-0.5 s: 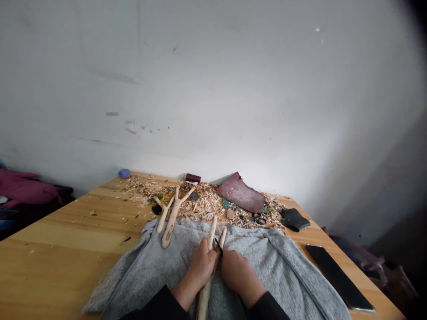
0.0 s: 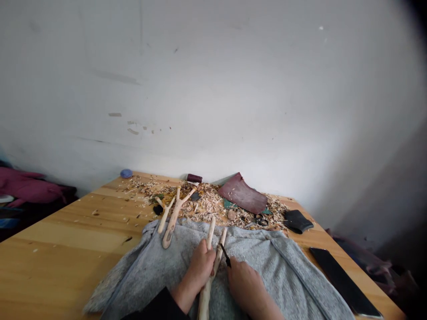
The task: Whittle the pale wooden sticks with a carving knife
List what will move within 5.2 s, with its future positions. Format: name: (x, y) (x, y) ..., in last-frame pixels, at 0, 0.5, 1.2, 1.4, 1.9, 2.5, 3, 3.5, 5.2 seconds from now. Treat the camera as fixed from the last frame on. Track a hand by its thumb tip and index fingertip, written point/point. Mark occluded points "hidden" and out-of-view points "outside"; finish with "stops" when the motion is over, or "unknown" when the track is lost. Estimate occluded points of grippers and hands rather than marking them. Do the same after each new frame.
right hand: (233, 267)/(229, 269) (234, 267)/(228, 271) (234, 268)/(228, 272) (233, 267)/(226, 270) (225, 264)/(220, 271) (234, 261)/(231, 269) (231, 263)/(228, 269) (230, 264)/(227, 268) (227, 258)/(221, 265)

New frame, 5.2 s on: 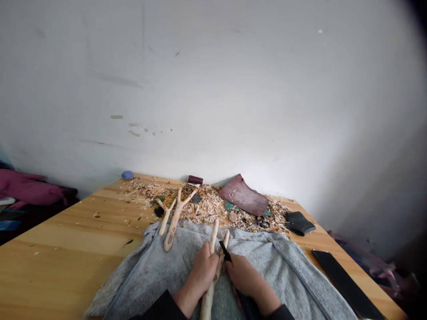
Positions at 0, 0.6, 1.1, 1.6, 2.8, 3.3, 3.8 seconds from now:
black carving knife: (228, 259) (228, 263) (234, 276) (230, 265) hidden (237, 263) (231, 268)
right hand: (229, 261)/(223, 268) (230, 270)/(227, 273) (228, 267)/(223, 277) (232, 270)/(228, 276) unknown

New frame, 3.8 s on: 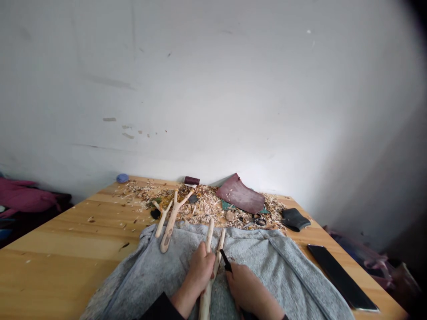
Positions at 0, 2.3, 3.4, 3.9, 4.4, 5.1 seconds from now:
black carving knife: (228, 267) (221, 267) (231, 278) (224, 268) (227, 272) (230, 278)
right hand: (229, 272)/(226, 275) (225, 270)/(220, 271) (224, 264)/(218, 272) (223, 267)/(216, 275) unknown

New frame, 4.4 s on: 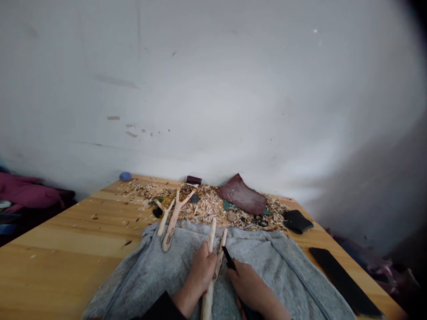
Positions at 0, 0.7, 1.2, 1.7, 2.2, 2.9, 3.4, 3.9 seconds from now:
black carving knife: (229, 273) (232, 279) (234, 263) (227, 265) (226, 264) (222, 255) (240, 264) (234, 266)
left hand: (213, 255)/(213, 255) (216, 256)/(215, 256) (215, 240)/(213, 255) (215, 238)/(214, 255) (218, 241)/(219, 256) (216, 238)/(218, 256) stops

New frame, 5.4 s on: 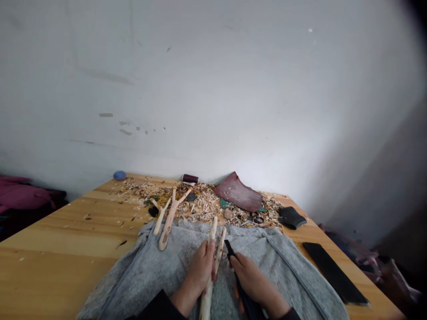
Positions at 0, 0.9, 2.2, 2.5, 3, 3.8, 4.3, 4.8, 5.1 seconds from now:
black carving knife: (230, 270) (250, 260) (257, 269) (251, 263) (233, 258) (231, 257) (229, 256) stops

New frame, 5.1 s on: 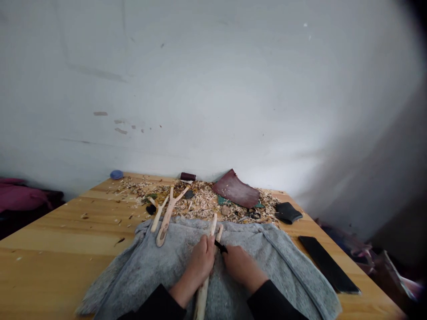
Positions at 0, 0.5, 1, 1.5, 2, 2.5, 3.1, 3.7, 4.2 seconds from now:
black carving knife: (223, 250) (224, 252) (230, 251) (228, 254) (224, 251) (230, 253) (223, 259) (224, 250) (229, 252)
left hand: (211, 237)/(212, 248) (206, 234)/(208, 248) (203, 231)/(205, 245) (200, 232)/(204, 243) (202, 230)/(204, 243) (206, 230)/(206, 246) stops
right hand: (226, 254)/(223, 258) (223, 254)/(223, 269) (231, 255)/(231, 262) (232, 258)/(232, 263) (226, 255)/(226, 262) (232, 258)/(231, 266) (238, 264)/(234, 262) (232, 253)/(227, 254) (232, 257)/(229, 260)

